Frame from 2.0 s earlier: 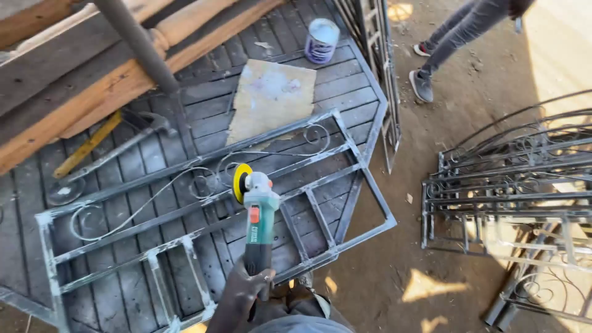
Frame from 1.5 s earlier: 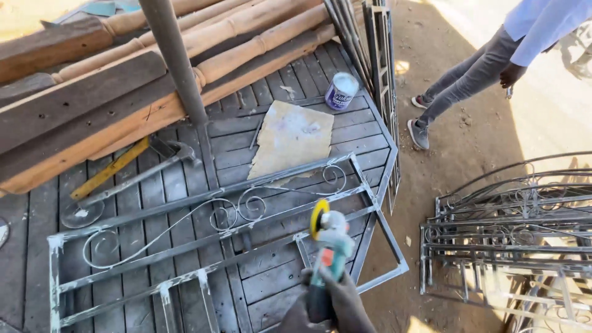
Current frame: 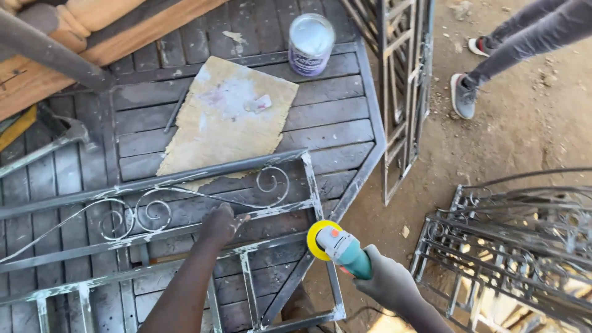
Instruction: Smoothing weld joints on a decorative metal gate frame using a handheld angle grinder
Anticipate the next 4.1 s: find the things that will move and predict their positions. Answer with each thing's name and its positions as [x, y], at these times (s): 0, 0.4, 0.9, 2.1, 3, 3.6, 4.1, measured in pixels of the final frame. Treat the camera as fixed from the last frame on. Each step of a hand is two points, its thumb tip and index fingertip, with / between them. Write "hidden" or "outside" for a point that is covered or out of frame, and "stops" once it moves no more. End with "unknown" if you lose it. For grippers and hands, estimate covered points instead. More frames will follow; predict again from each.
teal angle grinder with yellow disc: [354, 258] [339, 188] [329, 184] [335, 183] [335, 193] [343, 197] [362, 284]
left hand: [249, 217]/[232, 220] [242, 220]/[233, 220] [245, 223]/[234, 223] [245, 223]/[233, 225] [238, 225]/[234, 224] [242, 225]/[235, 222] [243, 222]/[235, 224]
right hand: [357, 282]/[369, 265] [343, 212]/[349, 191] [331, 205]/[338, 184] [333, 204]/[339, 183] [328, 211]/[336, 194] [329, 203]/[338, 201] [357, 305]/[375, 288]

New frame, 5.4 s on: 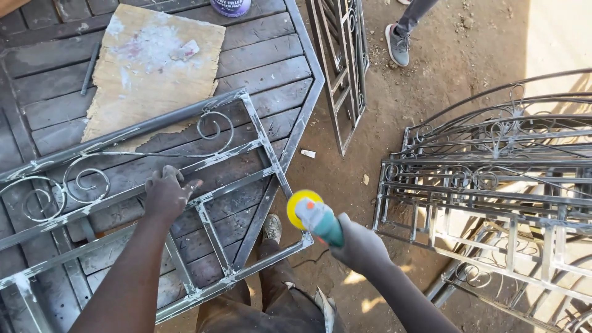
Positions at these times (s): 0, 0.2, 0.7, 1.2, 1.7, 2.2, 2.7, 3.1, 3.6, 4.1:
teal angle grinder with yellow disc: [327, 226] [339, 282] [339, 264] [298, 221] [236, 207] [219, 222] [159, 248] [141, 257] [104, 290] [33, 308]
left hand: [199, 182]/[181, 183] [205, 191]/[182, 187] [200, 200]/[190, 199] [181, 210]/[180, 201] [146, 253]/[134, 226] [194, 278]/[201, 277] [169, 284]/[200, 283] [139, 295]/[176, 284] [101, 322]/[141, 301] outside
right hand: [331, 250]/[342, 236] [344, 300]/[353, 286] [337, 285]/[352, 277] [298, 246]/[311, 230] [242, 231]/[255, 217] [212, 249]/[230, 235] [161, 269]/[167, 266] [119, 301]/[143, 278] [82, 331]/[103, 305] outside/[41, 324]

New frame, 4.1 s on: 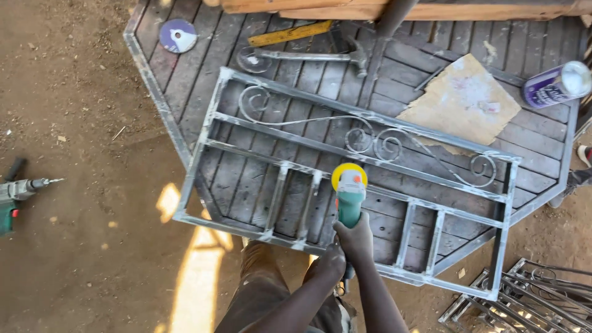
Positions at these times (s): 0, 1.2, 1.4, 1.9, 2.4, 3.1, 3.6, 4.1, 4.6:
teal angle grinder with yellow disc: [350, 207] [339, 197] [338, 196] [332, 217] [329, 245] [321, 193] [290, 233] [416, 230] [315, 192]
left hand: [340, 241]/[345, 255] [345, 211]/[342, 223] [343, 211]/[339, 223] [350, 229]/[353, 240] [349, 252]/[357, 262] [334, 219]/[331, 223] [316, 240]/[320, 247] [409, 253]/[400, 264] [323, 208]/[320, 223]
right hand: [336, 228]/[351, 222] [347, 209]/[351, 218] [352, 203]/[346, 220] [344, 227]/[346, 226] [342, 254]/[344, 250] [318, 216]/[331, 202] [306, 250]/[308, 242] [396, 238]/[413, 242] [322, 198]/[326, 210]

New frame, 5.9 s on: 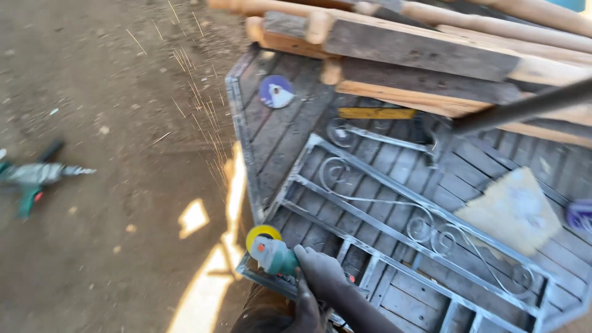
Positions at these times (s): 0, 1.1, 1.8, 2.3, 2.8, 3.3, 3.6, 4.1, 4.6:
teal angle grinder with yellow disc: [285, 262] [294, 225] [310, 168] [310, 164] [309, 168] [311, 199] [387, 252] [344, 230] [433, 288]
left hand: [301, 260]/[314, 257] [311, 238]/[313, 247] [327, 182]/[318, 202] [322, 181]/[320, 196] [318, 184]/[312, 201] [317, 224]/[317, 239] [379, 270]/[366, 283] [348, 250]/[340, 259] [433, 310]/[410, 308]
right hand: [297, 272]/[300, 261] [294, 249]/[306, 232] [301, 182]/[317, 179] [299, 180]/[317, 180] [297, 181]/[315, 182] [316, 214]/[321, 218] [368, 254]/[379, 266] [365, 237]/[347, 247] [449, 305]/[433, 309]

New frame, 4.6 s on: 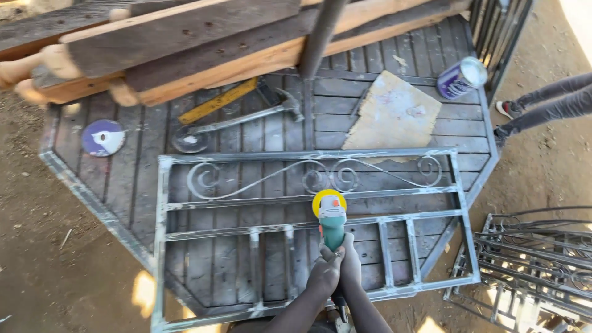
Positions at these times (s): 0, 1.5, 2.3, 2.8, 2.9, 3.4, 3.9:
teal angle grinder with yellow disc: [332, 229] [443, 170] [313, 168] [358, 181] [343, 179] [198, 189] [169, 216]
left hand: [340, 249]/[331, 257] [381, 207]/[368, 209] [291, 241]/[289, 225] [291, 246]/[286, 238] [281, 253]/[269, 246] [268, 270]/[251, 277] [270, 272]/[252, 275]
right hand: [345, 238]/[335, 250] [433, 182]/[443, 182] [314, 187]/[326, 178] [346, 193]/[362, 190] [333, 193]/[349, 188] [200, 208]/[218, 194] [185, 229]/[187, 211]

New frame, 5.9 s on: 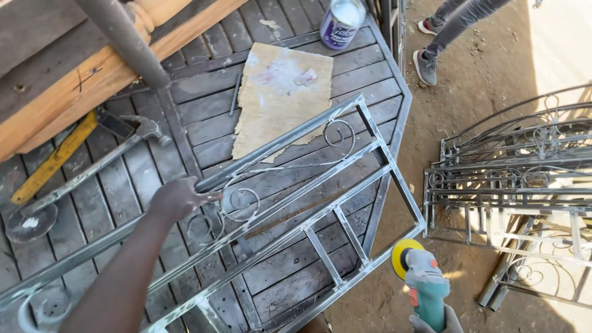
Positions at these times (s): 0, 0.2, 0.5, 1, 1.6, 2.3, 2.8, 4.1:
teal angle grinder with yellow disc: hidden [447, 308] [447, 310] [449, 322] [444, 294] [449, 219] [447, 229] [429, 235]
metal gate frame with scrollwork: [236, 252] [242, 257] [280, 275] [371, 288] [466, 225] [433, 202] [445, 206] [530, 243]
left hand: [222, 195]/[192, 183] [218, 210]/[195, 208] [238, 248]/[185, 252] [341, 268]/[298, 278] [474, 185]/[440, 171] [426, 159]/[405, 154] [440, 166]/[417, 161] [534, 250]/[496, 230]

